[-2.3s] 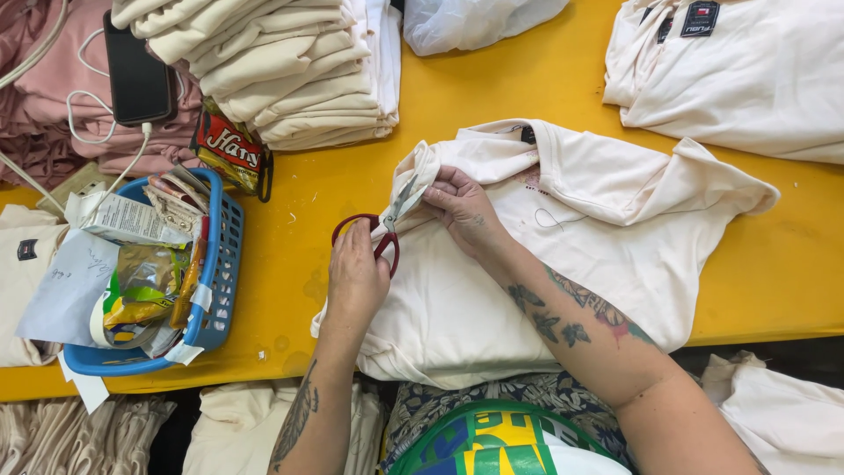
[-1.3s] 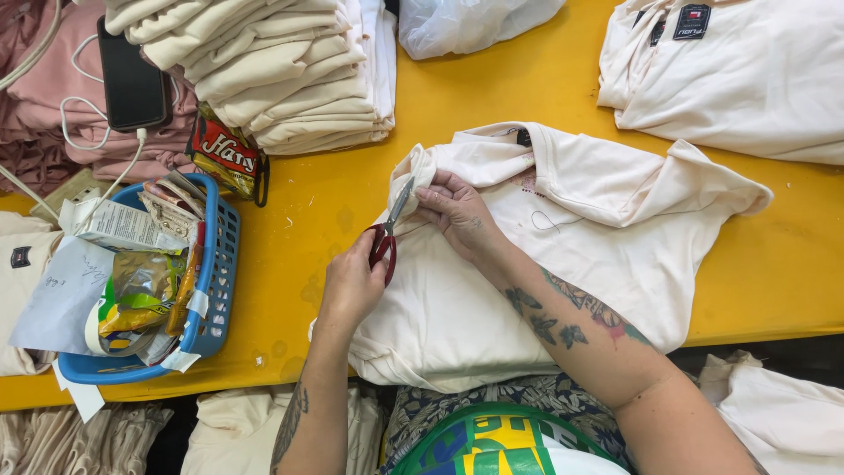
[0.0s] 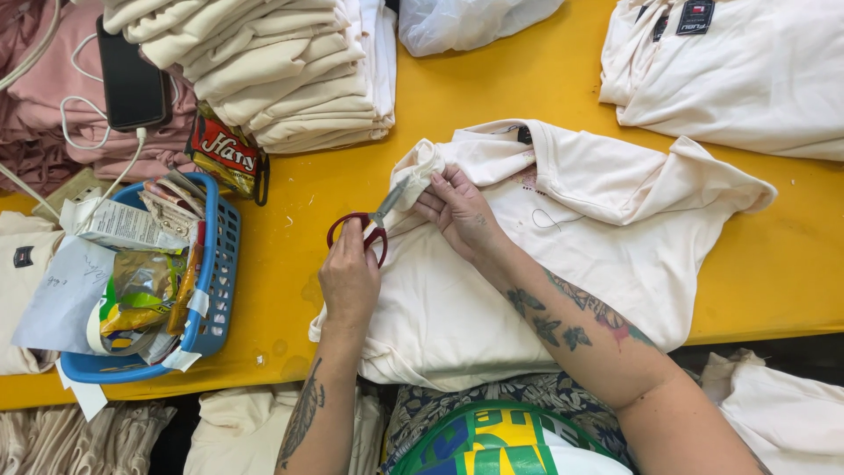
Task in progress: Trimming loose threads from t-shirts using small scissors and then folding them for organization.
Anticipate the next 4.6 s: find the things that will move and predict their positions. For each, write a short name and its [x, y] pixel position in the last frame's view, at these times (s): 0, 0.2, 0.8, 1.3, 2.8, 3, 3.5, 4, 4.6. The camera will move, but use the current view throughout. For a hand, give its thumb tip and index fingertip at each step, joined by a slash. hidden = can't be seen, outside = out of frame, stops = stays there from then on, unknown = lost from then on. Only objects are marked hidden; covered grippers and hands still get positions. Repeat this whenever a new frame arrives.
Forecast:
cream t-shirt: [538, 259] [538, 258] [531, 260] [510, 264] [532, 262] [532, 261] [498, 264] [510, 292] [496, 300]
red-handled scissors: [376, 220] [377, 220] [297, 242] stops
left hand: [365, 247]/[358, 219] [363, 247]/[356, 215] [354, 215]/[332, 190] [327, 171]/[340, 165] [341, 184]/[357, 182] [347, 191]/[356, 179] [319, 205]/[311, 185] [484, 255]/[497, 237] [505, 147]/[529, 143]
right hand: [432, 171]/[432, 173] [435, 171]/[433, 172] [457, 149]/[422, 160] [421, 257]/[414, 248] outside outside [593, 199]/[603, 192] [637, 287]/[644, 259] [489, 257]/[482, 241]

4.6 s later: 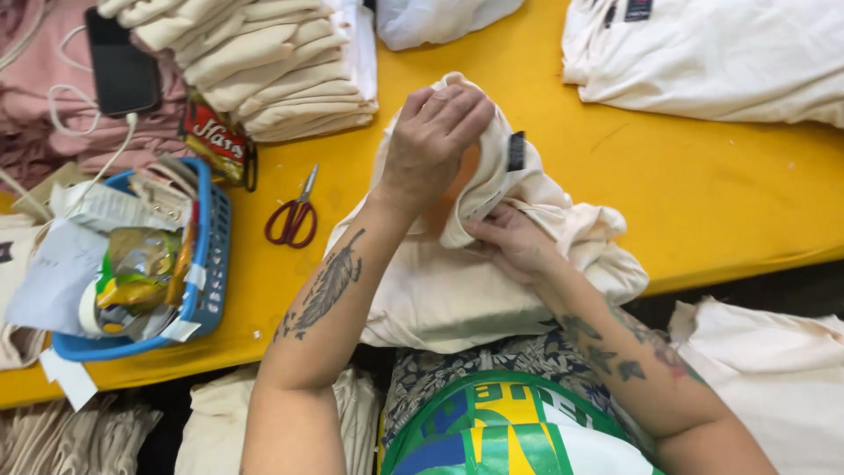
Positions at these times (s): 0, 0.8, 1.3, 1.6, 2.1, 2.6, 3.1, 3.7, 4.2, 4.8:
cream t-shirt: [475, 257] [462, 250] [450, 246] [452, 247] [460, 249] [460, 247] stops
red-handled scissors: [299, 210] [299, 210] [299, 210] [299, 209] [343, 201] [384, 207] [390, 203] [310, 216] [311, 209] [311, 209]
small black thread snips: [251, 168] [251, 168] [251, 168] [251, 168] [251, 168] [251, 168] [251, 168] [251, 168] [272, 164] [289, 158]
left hand: [475, 111]/[496, 106] [435, 208]/[436, 207] [379, 194]/[384, 195] [300, 236]/[290, 228] [354, 237]/[347, 223] [371, 251]/[364, 216] [375, 246]/[368, 213] [313, 239]/[299, 226] [268, 187]/[265, 176] [292, 185]/[291, 166]
right hand: [467, 223]/[460, 210] [438, 209]/[437, 199] [411, 194]/[409, 185] [410, 171]/[407, 163] [421, 166]/[415, 160] [423, 161]/[417, 157] [423, 161]/[415, 161] [429, 146]/[420, 146] [425, 164]/[424, 156] [419, 161]/[417, 151]

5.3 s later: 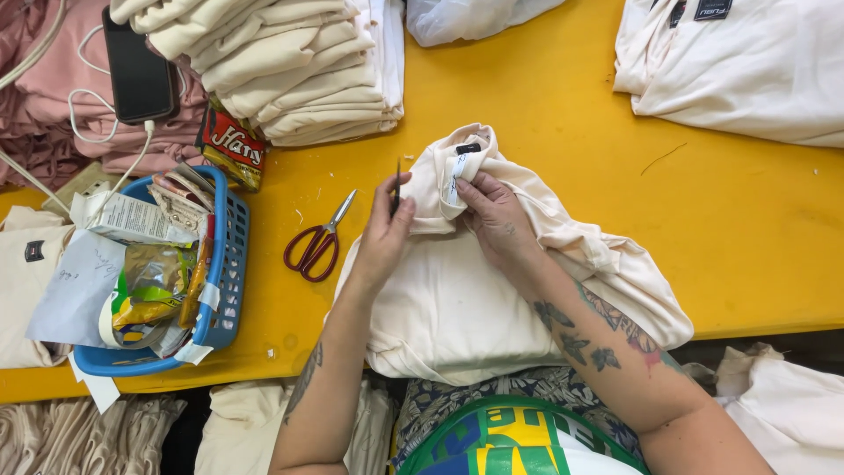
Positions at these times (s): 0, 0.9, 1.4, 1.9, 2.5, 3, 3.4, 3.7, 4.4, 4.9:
small black thread snips: [396, 191] [422, 198] [439, 199] [438, 198] [431, 195] [433, 195] [425, 191] [412, 204] [414, 220] [429, 197]
left hand: [408, 198]/[408, 170] [419, 211]/[417, 187] [432, 213]/[439, 185] [427, 212]/[435, 185] [421, 209]/[427, 182] [425, 209]/[429, 181] [419, 203]/[424, 175] [434, 198]/[425, 183] [435, 224]/[421, 173] [427, 209]/[431, 177]
right hand: [453, 179]/[451, 166] [454, 177]/[450, 167] [453, 182]/[447, 171] [451, 180]/[445, 171] [449, 185]/[445, 174] [443, 188]/[439, 174] [443, 188]/[440, 173] [432, 194]/[430, 186] [450, 181]/[443, 179] [450, 178]/[441, 172]

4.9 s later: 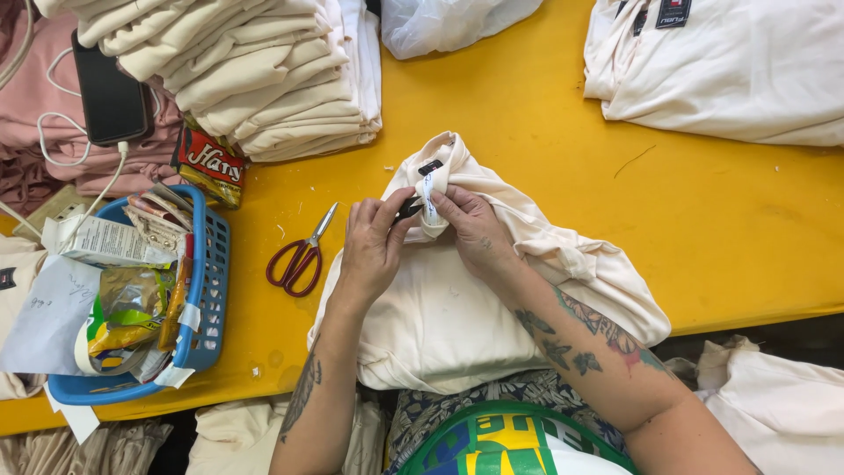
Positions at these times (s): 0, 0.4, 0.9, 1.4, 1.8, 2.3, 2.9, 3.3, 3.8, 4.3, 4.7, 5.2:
small black thread snips: [407, 208] [415, 208] [414, 205] [415, 206] [418, 205] [414, 204] [417, 204] [408, 202] [388, 220] [390, 229] [400, 238] [424, 207]
left hand: [407, 220]/[410, 188] [411, 218]/[418, 194] [410, 218]/[414, 191] [411, 219]/[414, 190] [413, 218]/[417, 191] [408, 216]/[414, 191] [413, 218]/[415, 192] [403, 213]/[408, 193] [409, 201]/[406, 197] [414, 206]/[417, 205] [426, 225]/[431, 225] [422, 219]/[421, 194]

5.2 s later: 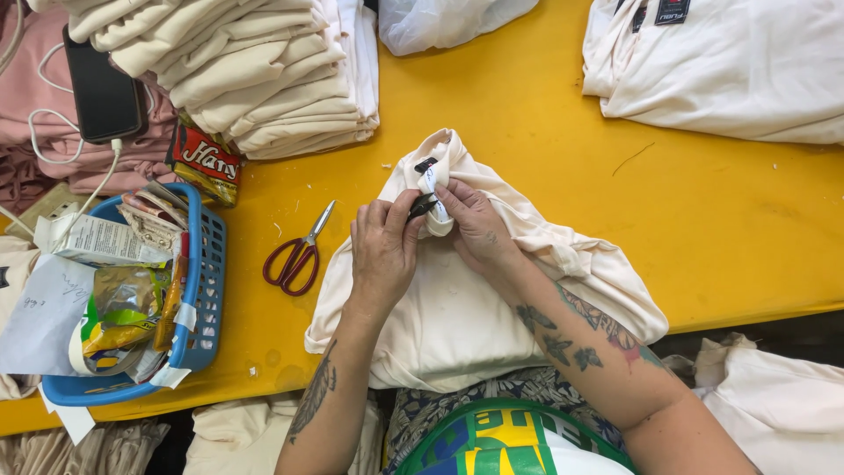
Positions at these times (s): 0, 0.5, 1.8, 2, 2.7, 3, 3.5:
small black thread snips: [421, 206] [406, 201] [406, 226] [398, 227] [397, 229] [404, 230] [389, 225]
left hand: [419, 219]/[417, 192] [406, 212]/[405, 190] [422, 218]/[420, 211] [417, 216]/[415, 208] [410, 206]/[408, 198] [417, 204]/[412, 195] [423, 219]/[399, 198]

